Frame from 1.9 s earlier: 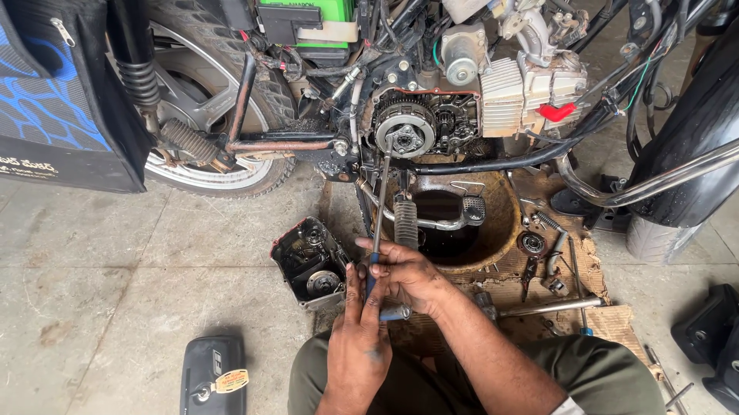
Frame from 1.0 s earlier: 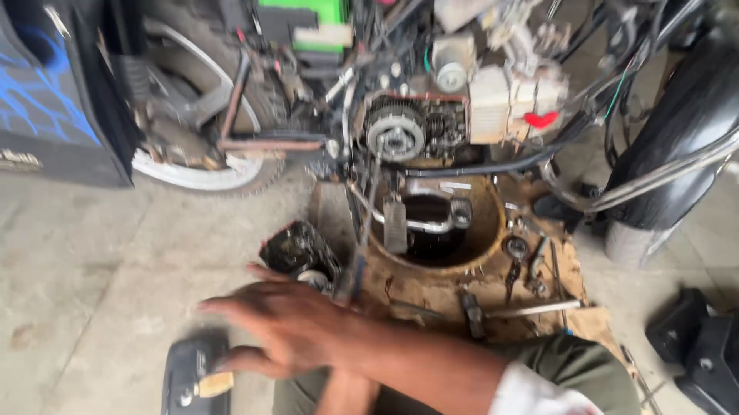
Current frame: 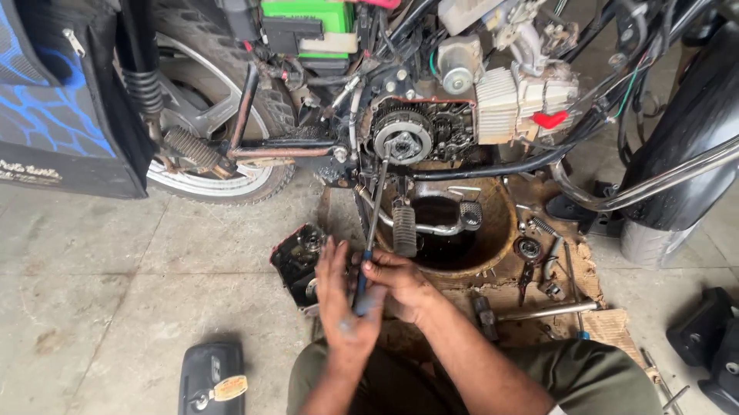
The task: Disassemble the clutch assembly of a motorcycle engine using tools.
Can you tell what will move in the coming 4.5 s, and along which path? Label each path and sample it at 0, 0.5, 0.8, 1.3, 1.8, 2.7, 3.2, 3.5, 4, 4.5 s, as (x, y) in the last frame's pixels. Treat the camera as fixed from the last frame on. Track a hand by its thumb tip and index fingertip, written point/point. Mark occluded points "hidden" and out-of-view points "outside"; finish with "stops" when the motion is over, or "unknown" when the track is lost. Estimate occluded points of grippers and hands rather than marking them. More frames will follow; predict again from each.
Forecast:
T-handle socket wrench with blue grip: (368, 250) (364, 257) (360, 251) (373, 247) (385, 249) (394, 244) (403, 243) (373, 280) (394, 247) (381, 250)
left hand: (362, 307)/(336, 272) (323, 312)/(290, 309) (375, 331)/(406, 321) (370, 366)/(365, 346) (402, 329)/(345, 285) (411, 282)/(377, 250) (419, 294)/(395, 253) (360, 277)/(394, 256) (351, 283)/(384, 260) (383, 330)/(349, 291)
right hand: (366, 264)/(355, 259) (362, 275)/(348, 261) (349, 268)/(349, 257) (368, 261)/(357, 246) (383, 265)/(369, 246) (445, 250)/(445, 229) (287, 295)/(287, 246) (342, 248)/(338, 212) (404, 248)/(364, 254) (378, 268)/(373, 283)

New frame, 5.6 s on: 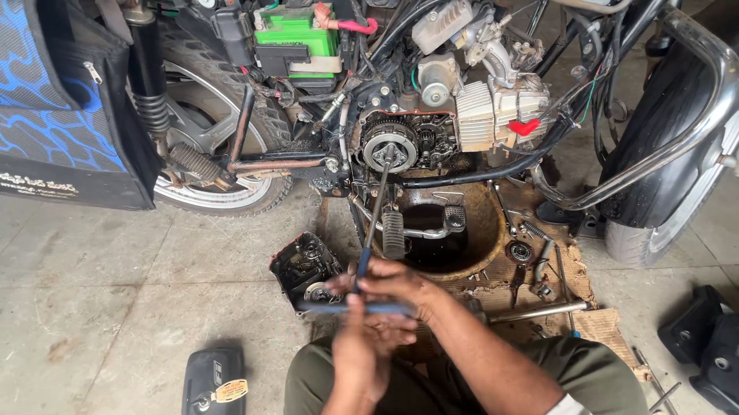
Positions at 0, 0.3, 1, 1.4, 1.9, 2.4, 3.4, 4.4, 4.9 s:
T-handle socket wrench with blue grip: (367, 248) (370, 247) (387, 249) (402, 254) (406, 267) (407, 265) (405, 263) (391, 261) (403, 259)
left hand: (367, 297)/(393, 310) (357, 323)/(378, 295) (275, 321)/(290, 323) (361, 219)/(362, 214) (407, 192)/(402, 176) (404, 188)/(399, 175) (377, 247)/(362, 222) (409, 355)/(369, 313) (309, 320)/(285, 295)
right hand: (361, 280)/(353, 277) (371, 281)/(360, 278) (395, 270)/(372, 256) (407, 275)/(381, 259) (418, 289)/(394, 273) (418, 283)/(392, 275) (407, 306)/(400, 301) (393, 297)/(379, 292) (406, 280)/(386, 272)

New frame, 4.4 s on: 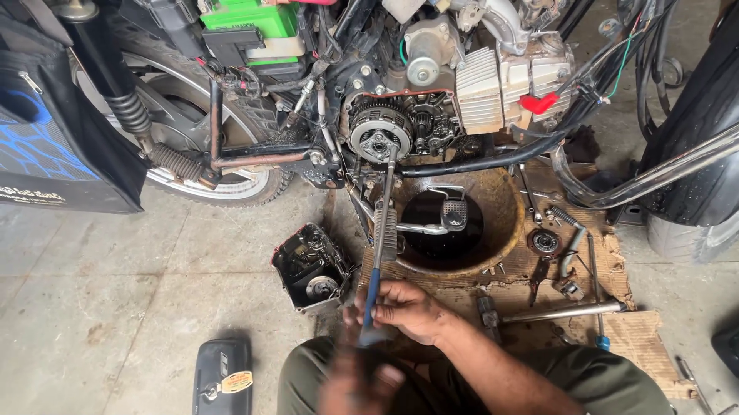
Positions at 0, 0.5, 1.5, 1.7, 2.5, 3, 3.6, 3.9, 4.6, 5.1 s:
T-handle socket wrench with blue grip: (376, 269) (387, 269) (398, 272) (387, 280) (380, 278) (376, 276) (372, 272) (376, 273) (380, 281) (383, 280)
left hand: (394, 374)/(353, 324) (270, 346)/(254, 312) (401, 206)/(393, 189) (393, 213)/(394, 201) (385, 209)/(387, 199) (377, 374)/(343, 324) (377, 393)/(373, 368) (221, 374)/(233, 384) (382, 232)/(379, 210) (383, 229)/(378, 208)
right hand: (373, 314)/(360, 306) (388, 295)/(369, 282) (401, 296)/(379, 280) (393, 310)/(368, 290) (386, 331)/(362, 318) (376, 319)/(365, 308) (374, 299)/(358, 285) (380, 301)/(356, 281) (380, 307)/(369, 302) (388, 307)/(364, 297)

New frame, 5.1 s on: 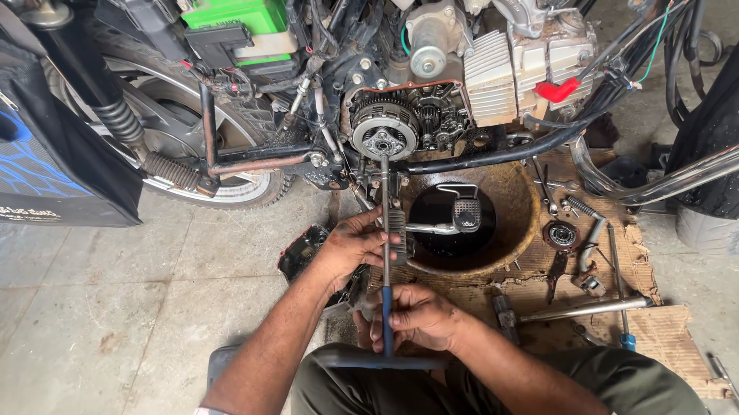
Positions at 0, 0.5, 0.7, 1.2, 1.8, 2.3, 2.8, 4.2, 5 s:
T-handle socket wrench with blue grip: (387, 286) (391, 282) (384, 283) (387, 285) (387, 287) (374, 287) (371, 279) (364, 279) (374, 282)
left hand: (386, 232)/(379, 208) (388, 226)/(380, 201) (388, 223)/(381, 198) (386, 212)/(377, 190) (383, 194)/(376, 174) (374, 182)/(370, 167) (376, 185)/(364, 162) (370, 176)/(364, 155) (372, 171)/(365, 149)
right hand: (393, 316)/(368, 305) (391, 307)/(364, 299) (393, 315)/(365, 294) (389, 308)/(366, 302) (388, 316)/(365, 300) (376, 316)/(350, 292) (369, 308)/(361, 300) (370, 304)/(339, 292) (374, 307)/(358, 289)

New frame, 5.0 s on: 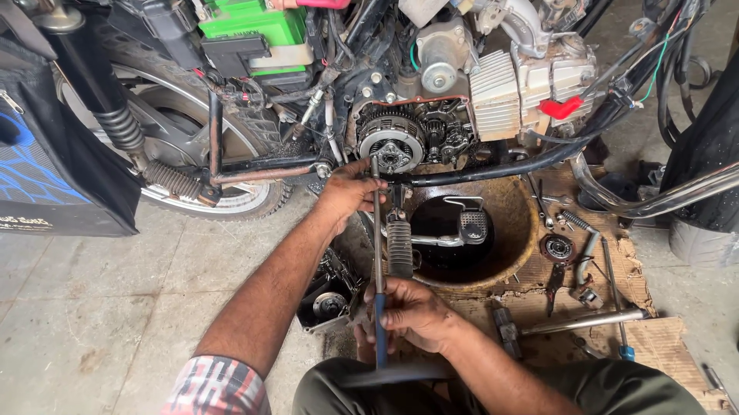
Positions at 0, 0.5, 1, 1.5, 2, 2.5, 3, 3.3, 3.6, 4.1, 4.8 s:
T-handle socket wrench with blue grip: (380, 292) (395, 293) (396, 288) (400, 288) (397, 291) (405, 285) (401, 299) (414, 295) stops
left hand: (376, 182)/(368, 161) (392, 176)/(384, 155) (401, 175)/(383, 152) (394, 171)/(384, 154) (394, 172)/(384, 155) (394, 168)/(387, 154) (402, 174)/(397, 161) (408, 179)/(405, 164) (414, 178)/(404, 163) (405, 179)/(404, 164) (401, 176)/(402, 163)
right hand: (383, 316)/(365, 299) (401, 317)/(375, 299) (401, 311)/(378, 294) (402, 305)/(375, 294) (409, 313)/(374, 283) (414, 305)/(393, 292) (408, 322)/(391, 306) (421, 315)/(393, 298) (420, 316)/(398, 301) (420, 308)/(404, 301) (418, 311)/(396, 307)

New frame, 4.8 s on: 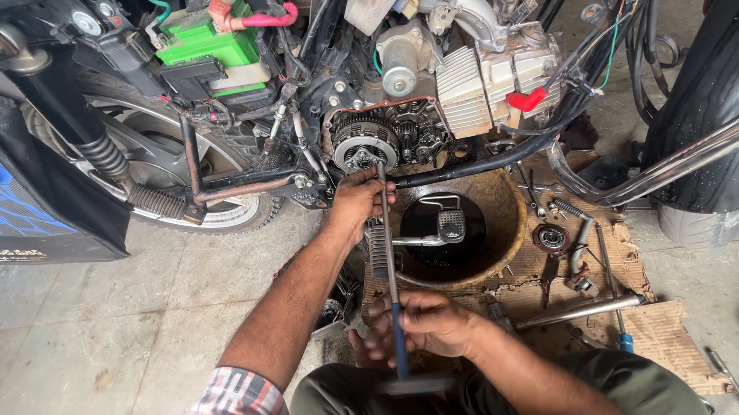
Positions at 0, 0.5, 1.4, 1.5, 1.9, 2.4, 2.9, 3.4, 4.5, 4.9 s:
T-handle socket wrench with blue grip: (395, 301) (395, 300) (387, 313) (388, 311) (384, 307) (384, 306) (377, 308) (383, 308) (375, 303) (375, 303)
left hand: (380, 182)/(382, 169) (378, 180)/(381, 170) (374, 195)/(370, 184) (372, 196)/(367, 183) (374, 192)/(365, 179) (373, 194)/(363, 179) (373, 194)/(362, 179) (372, 192)/(362, 179) (355, 180)/(352, 170) (357, 181)/(356, 171)
right hand: (399, 318)/(379, 314) (406, 327)/(377, 308) (392, 335)/(365, 318) (393, 331)/(362, 313) (388, 328)/(371, 321) (385, 331)/(367, 318) (387, 339)/(360, 323) (386, 330)/(365, 324) (367, 318)/(354, 308) (372, 319)/(353, 304)

